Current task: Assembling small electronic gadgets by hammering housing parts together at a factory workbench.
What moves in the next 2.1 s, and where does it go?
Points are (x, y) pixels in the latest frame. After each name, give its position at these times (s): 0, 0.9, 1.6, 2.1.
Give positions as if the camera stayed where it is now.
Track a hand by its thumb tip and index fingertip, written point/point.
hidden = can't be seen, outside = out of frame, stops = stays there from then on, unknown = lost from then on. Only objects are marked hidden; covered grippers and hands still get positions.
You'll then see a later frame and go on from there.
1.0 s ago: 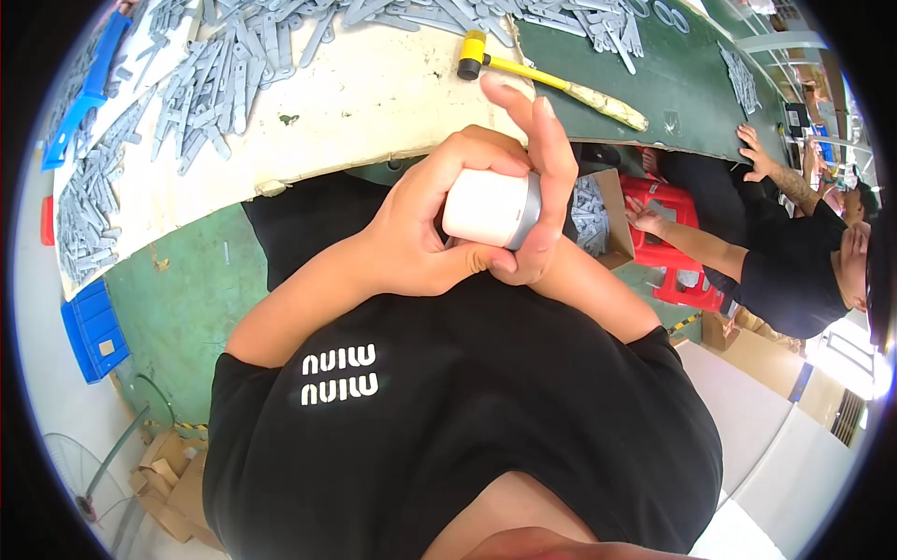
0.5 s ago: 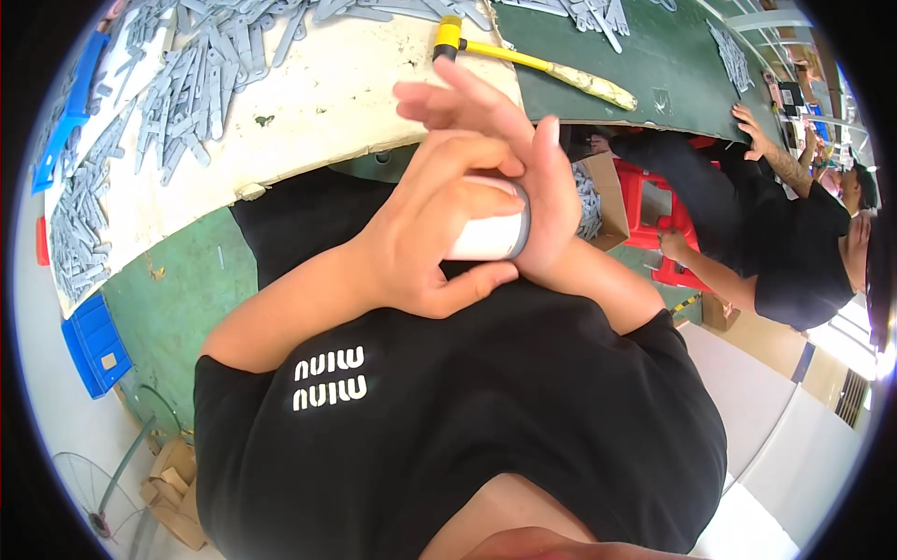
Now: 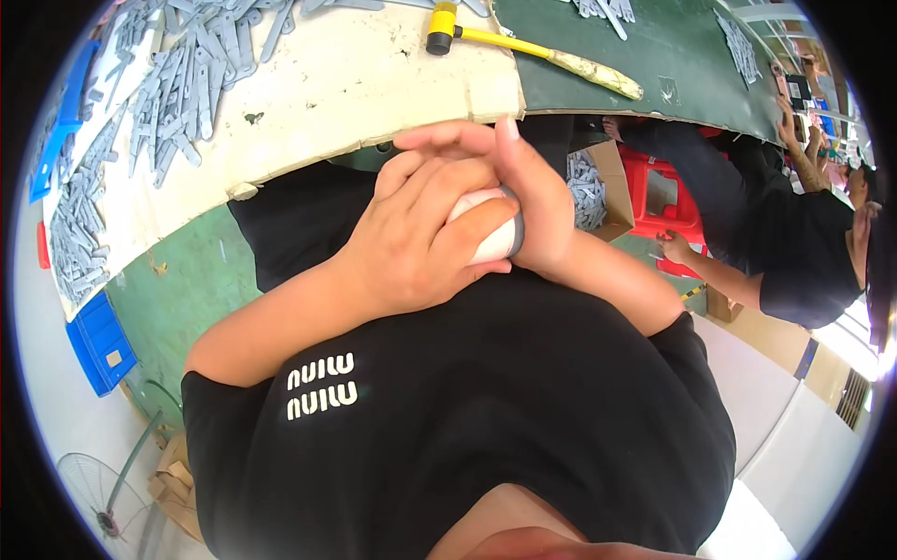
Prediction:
white cylindrical gadget housing: (482, 228) (433, 179) (411, 166) (417, 169)
gray plastic ring: (517, 228) (503, 155) (498, 129) (482, 143)
left hand: (494, 260)/(512, 205) (488, 224)/(444, 106) (450, 184)/(411, 99) (470, 199)/(424, 107)
right hand: (507, 110)/(400, 148) (564, 154)/(465, 94) (561, 130)/(472, 76) (477, 191)/(482, 115)

